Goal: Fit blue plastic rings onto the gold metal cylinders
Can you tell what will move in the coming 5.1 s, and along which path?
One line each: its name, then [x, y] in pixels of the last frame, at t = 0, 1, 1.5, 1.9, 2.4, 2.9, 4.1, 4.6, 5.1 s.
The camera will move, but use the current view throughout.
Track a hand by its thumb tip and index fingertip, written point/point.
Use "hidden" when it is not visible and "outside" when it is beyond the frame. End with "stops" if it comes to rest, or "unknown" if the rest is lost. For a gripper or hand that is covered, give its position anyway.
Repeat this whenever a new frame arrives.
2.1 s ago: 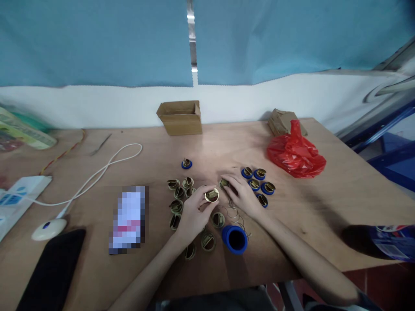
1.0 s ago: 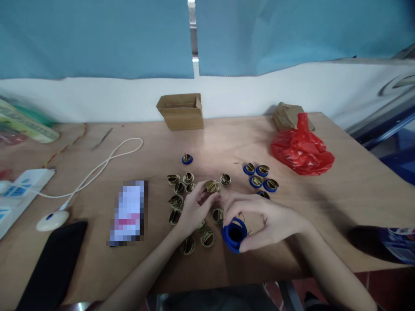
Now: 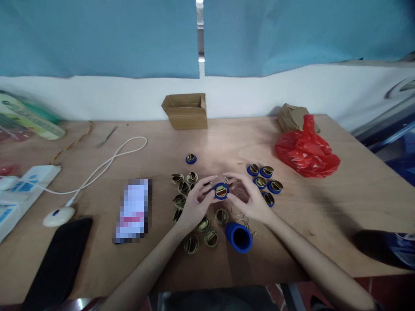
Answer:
gold metal cylinder: [220, 191] [223, 194] [222, 189] [222, 189] [226, 194] [225, 192] [228, 187] [239, 164] [240, 164]
blue plastic ring: [220, 191] [223, 194] [222, 189] [222, 190] [226, 194] [224, 190] [224, 186] [238, 167] [240, 166]
left hand: [217, 190]/[217, 178] [220, 192]/[220, 183] [222, 195]/[220, 181] [222, 197]/[219, 180] [223, 195]/[225, 186] [220, 191]/[224, 185] [223, 186]/[222, 193] [224, 206]/[229, 208] [251, 257]/[251, 227]
right hand: [228, 194]/[226, 176] [229, 189]/[226, 183] [228, 194]/[225, 182] [228, 196]/[224, 184] [232, 197]/[230, 185] [229, 192]/[225, 189] [232, 193]/[229, 189] [241, 161]/[242, 163] [229, 181]/[225, 177]

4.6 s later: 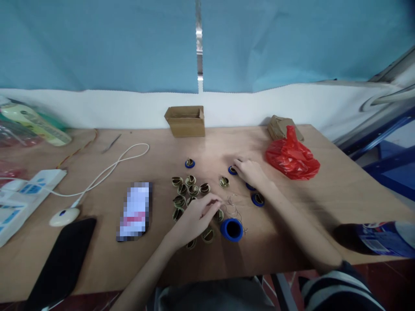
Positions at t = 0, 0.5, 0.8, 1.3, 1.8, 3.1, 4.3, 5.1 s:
gold metal cylinder: [224, 181] [225, 183] [224, 182] [221, 186] [215, 196] [214, 196] [215, 195] [218, 195]
blue plastic ring: [233, 229] [235, 228] [232, 224] [211, 194] [215, 196] [214, 196] [221, 194] [218, 194]
left hand: [219, 203]/[223, 205] [241, 246]/[241, 221] [233, 238]/[240, 215] [214, 200]/[212, 184] [218, 204]/[216, 185] [220, 202]/[216, 188] [216, 198]/[214, 189] [215, 197]/[216, 188]
right hand: [235, 166]/[235, 168] [224, 184]/[221, 179] [223, 185]/[221, 178] [222, 193]/[218, 182] [220, 205]/[216, 186] [220, 196]/[212, 188] [223, 189]/[222, 189] [216, 206]/[215, 187]

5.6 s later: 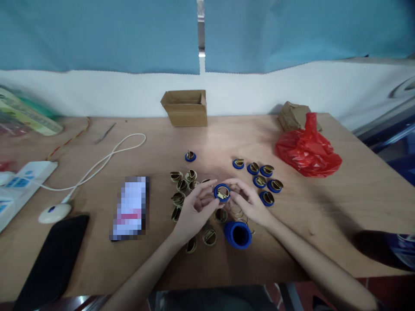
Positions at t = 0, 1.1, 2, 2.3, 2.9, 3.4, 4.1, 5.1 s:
gold metal cylinder: [222, 194] [221, 195] [221, 195] [220, 197] [218, 192] [215, 192] stops
blue plastic ring: [222, 193] [220, 194] [221, 192] [220, 192] [219, 187] [215, 194] stops
left hand: [221, 199]/[218, 183] [221, 202]/[221, 186] [218, 192]/[220, 187] [217, 191]/[219, 190] [215, 190]/[215, 188] [221, 201]/[214, 188] stops
right hand: [229, 192]/[223, 187] [225, 199]/[221, 191] [226, 190]/[222, 190] [225, 189]/[225, 193] [225, 192]/[224, 194] [225, 195]/[220, 190] [232, 205]/[236, 199] [232, 200]/[241, 199]

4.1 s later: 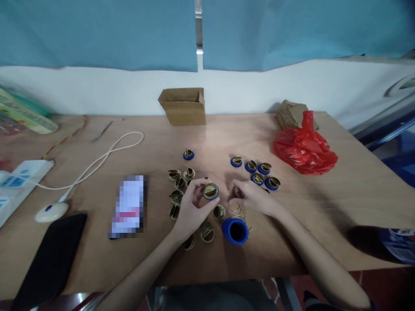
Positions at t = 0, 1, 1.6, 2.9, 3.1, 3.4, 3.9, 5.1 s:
gold metal cylinder: [211, 190] [210, 191] [215, 193] [218, 198] stops
blue plastic ring: [211, 192] [211, 192] [215, 194] [218, 199] stops
thin wire ring: hidden [232, 195] [229, 188] [222, 193] [222, 193] [221, 194] [220, 197] hidden
left hand: [217, 198]/[210, 185] [217, 198]/[211, 185] [221, 202]/[215, 184] [218, 202]/[221, 185] [218, 202]/[222, 186] [222, 204]/[222, 185] [221, 204]/[221, 187] [215, 196]/[221, 184]
right hand: [230, 203]/[234, 197] [230, 198]/[239, 197] [231, 183]/[235, 193] [220, 192]/[225, 199] [220, 192]/[226, 199] [220, 193]/[228, 199] [219, 196]/[233, 200] [218, 190]/[223, 196]

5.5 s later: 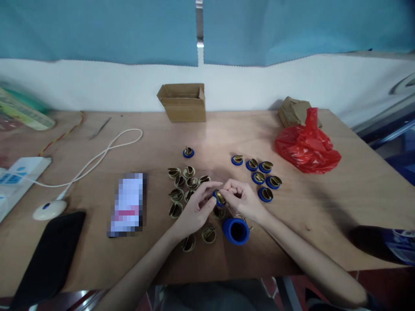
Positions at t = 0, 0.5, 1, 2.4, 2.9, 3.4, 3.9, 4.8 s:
gold metal cylinder: [220, 198] [219, 192] [215, 194] [228, 163] stops
blue plastic ring: [219, 200] [218, 194] [219, 193] [228, 166] stops
gold metal cylinder: [205, 180] [205, 180] hidden [206, 180] [216, 202] [213, 187] [214, 187] [217, 194]
blue plastic ring: [238, 231] [238, 231] [238, 231] [238, 231] [238, 231] [238, 231] [236, 183] [217, 191]
left hand: [218, 197]/[224, 184] [218, 197]/[221, 184] [220, 201]/[213, 181] [208, 181]/[208, 180] [223, 208]/[229, 196] [217, 190]/[218, 183] [222, 193]/[221, 182] [215, 197]/[221, 183]
right hand: [218, 190]/[226, 198] [221, 185]/[223, 186] [220, 188]/[225, 188] [237, 181]/[237, 186] [228, 185]/[229, 190] [252, 254]/[230, 218] [236, 194]/[232, 177] [218, 205]/[212, 185]

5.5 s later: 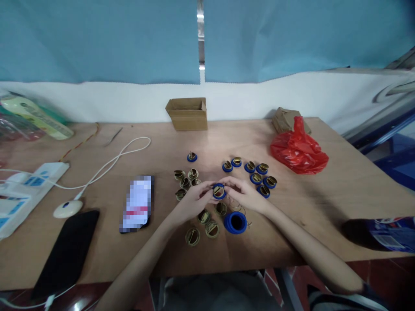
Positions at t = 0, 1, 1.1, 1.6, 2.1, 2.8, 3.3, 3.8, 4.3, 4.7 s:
gold metal cylinder: [219, 192] [220, 186] [219, 187] [219, 192] [212, 182] [212, 184] [213, 184] [209, 183] [216, 187] [217, 188]
blue plastic ring: [219, 191] [220, 186] [219, 187] [219, 189] [210, 176] [212, 179] [214, 181] [209, 182] [216, 187] [217, 188]
thin wire ring: hidden hidden hidden hidden hidden hidden [226, 196] [222, 191] [219, 189] [219, 188]
left hand: [218, 191]/[223, 186] [221, 195]/[222, 185] [220, 195]/[222, 186] [218, 189]/[220, 189] [211, 179]/[207, 181] [212, 183]/[210, 183] [214, 185]/[212, 183] [214, 190]/[206, 173] [221, 194]/[214, 176] [223, 196]/[217, 179]
right hand: [224, 188]/[217, 186] [225, 188]/[216, 181] [225, 188]/[216, 181] [225, 186]/[216, 186] [230, 182]/[231, 185] [231, 205]/[228, 203] [228, 200]/[227, 200] [222, 189]/[228, 190] [220, 192]/[225, 192] [219, 188]/[220, 191]

